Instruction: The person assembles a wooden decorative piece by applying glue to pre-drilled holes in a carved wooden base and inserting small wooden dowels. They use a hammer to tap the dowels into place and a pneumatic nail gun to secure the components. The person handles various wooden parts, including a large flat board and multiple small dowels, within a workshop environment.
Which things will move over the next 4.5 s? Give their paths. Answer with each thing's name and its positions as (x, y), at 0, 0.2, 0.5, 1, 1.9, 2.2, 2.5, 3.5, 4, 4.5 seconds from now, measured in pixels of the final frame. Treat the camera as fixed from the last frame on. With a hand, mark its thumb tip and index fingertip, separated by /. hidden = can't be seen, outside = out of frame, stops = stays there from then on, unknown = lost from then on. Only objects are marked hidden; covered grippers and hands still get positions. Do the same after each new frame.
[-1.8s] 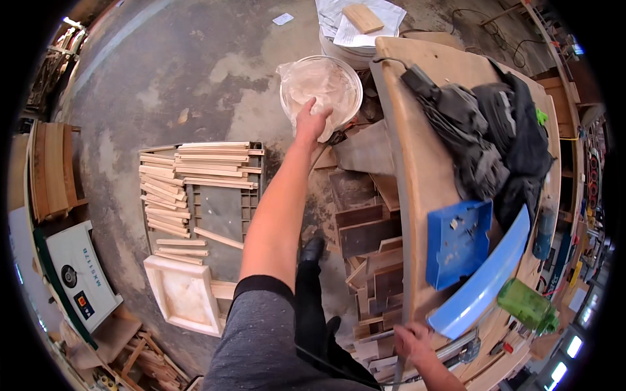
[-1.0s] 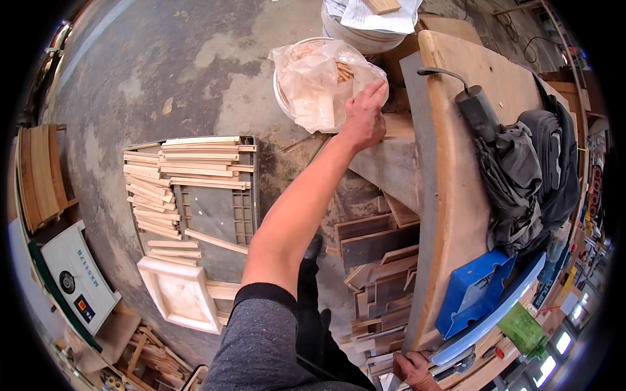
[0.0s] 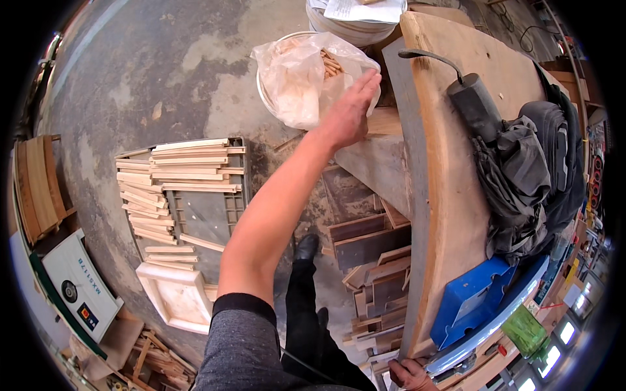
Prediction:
translucent plastic bucket liner: (311, 78) (305, 80) (309, 80) (296, 89) stops
left hand: (360, 111)/(379, 77) (336, 106)/(341, 78) (314, 117)/(314, 107) (253, 317)/(253, 319) outside outside outside (126, 386)/(126, 384) (95, 374)/(94, 373) (76, 353)/(75, 351)
right hand: (391, 371)/(388, 365) (390, 372)/(387, 366) (389, 371)/(387, 364) (401, 348)/(398, 348) (385, 329)/(389, 317) (262, 365)/(269, 359) outside (88, 364)/(88, 360) (74, 352)/(71, 350) (70, 348)/(70, 345)

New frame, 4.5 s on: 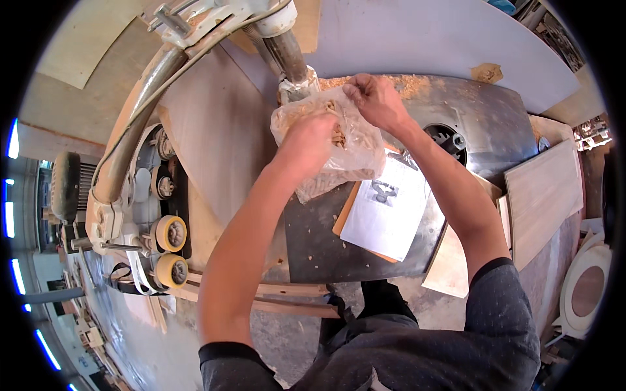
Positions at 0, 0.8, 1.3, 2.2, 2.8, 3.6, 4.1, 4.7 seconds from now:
handful of wooden dowels: hidden hidden hidden (231, 218) outside outside outside outside
left hand: (325, 131)/(334, 122) (355, 126)/(350, 118) (347, 116)/(343, 111) (247, 200)/(257, 201) outside outside outside outside
right hand: (349, 86)/(356, 92) (346, 85)/(350, 89) (348, 79)/(349, 83) (390, 112)/(390, 95) outside/(220, 388) outside outside outside

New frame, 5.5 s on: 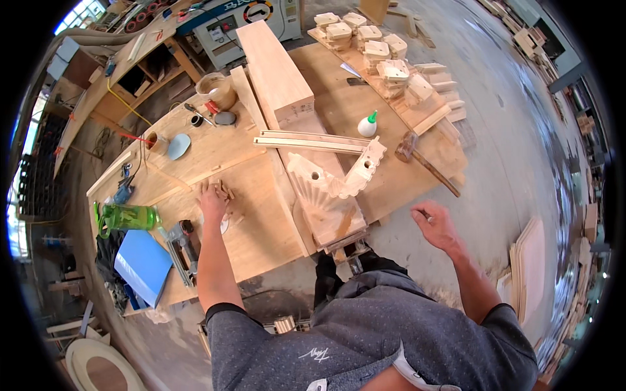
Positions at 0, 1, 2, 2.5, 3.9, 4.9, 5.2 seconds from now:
wooden mallet: (417, 156) (417, 156) (417, 156) hidden (407, 150) (404, 91) (399, 113)
left hand: (214, 190)/(213, 189) (210, 203)/(208, 204) (308, 267)/(301, 246) (249, 229)/(258, 218) (316, 173)/(320, 146) (351, 193)/(294, 161) (352, 191)/(295, 159)
right hand: (414, 213)/(413, 209) (382, 230)/(380, 226) (302, 271)/(298, 262) (380, 148)/(378, 142) (416, 166)/(420, 157) (464, 147)/(450, 94) (448, 166)/(432, 117)

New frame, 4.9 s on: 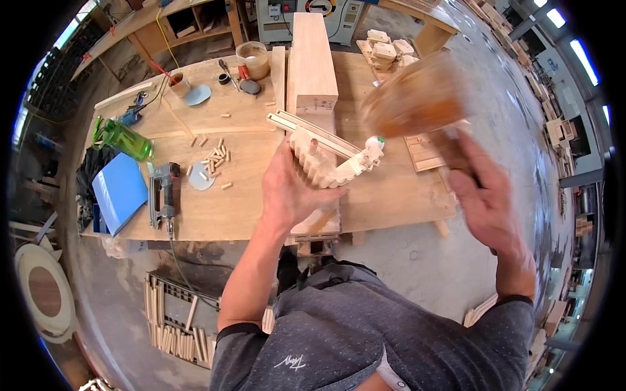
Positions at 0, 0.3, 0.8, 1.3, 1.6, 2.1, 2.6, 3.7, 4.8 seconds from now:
wooden mallet: (423, 108) (409, 125) (332, 89) (427, 97) (411, 182) (406, 178) (405, 172) stops
carved wooden base block with holes: (438, 130) (438, 130) (438, 130) (438, 130) (438, 130) (438, 130) (435, 130) (382, 198) (400, 189)
white glue bottle with green nozzle: (375, 144) (375, 144) (375, 144) (375, 144) (375, 144) (375, 144) (375, 144) (378, 143) (442, 172)
small wooden dowel: (314, 144) (314, 144) (314, 144) (314, 144) (284, 171) hidden hidden hidden hidden
left hand: (342, 188)/(303, 138) (344, 187)/(305, 138) (344, 185)/(307, 138) (338, 190)/(301, 139) (239, 184)/(248, 188) (209, 188)/(214, 186) (309, 255)/(302, 241) (373, 211)/(369, 199) (399, 201)/(387, 188)
right hand: (458, 177)/(461, 129) (438, 190)/(439, 142) (417, 162)/(411, 99) (438, 172)/(440, 132) (412, 213)/(416, 197) (411, 187)/(412, 178) (428, 137)/(445, 127) (370, 153)/(376, 143) (438, 188)/(437, 164)

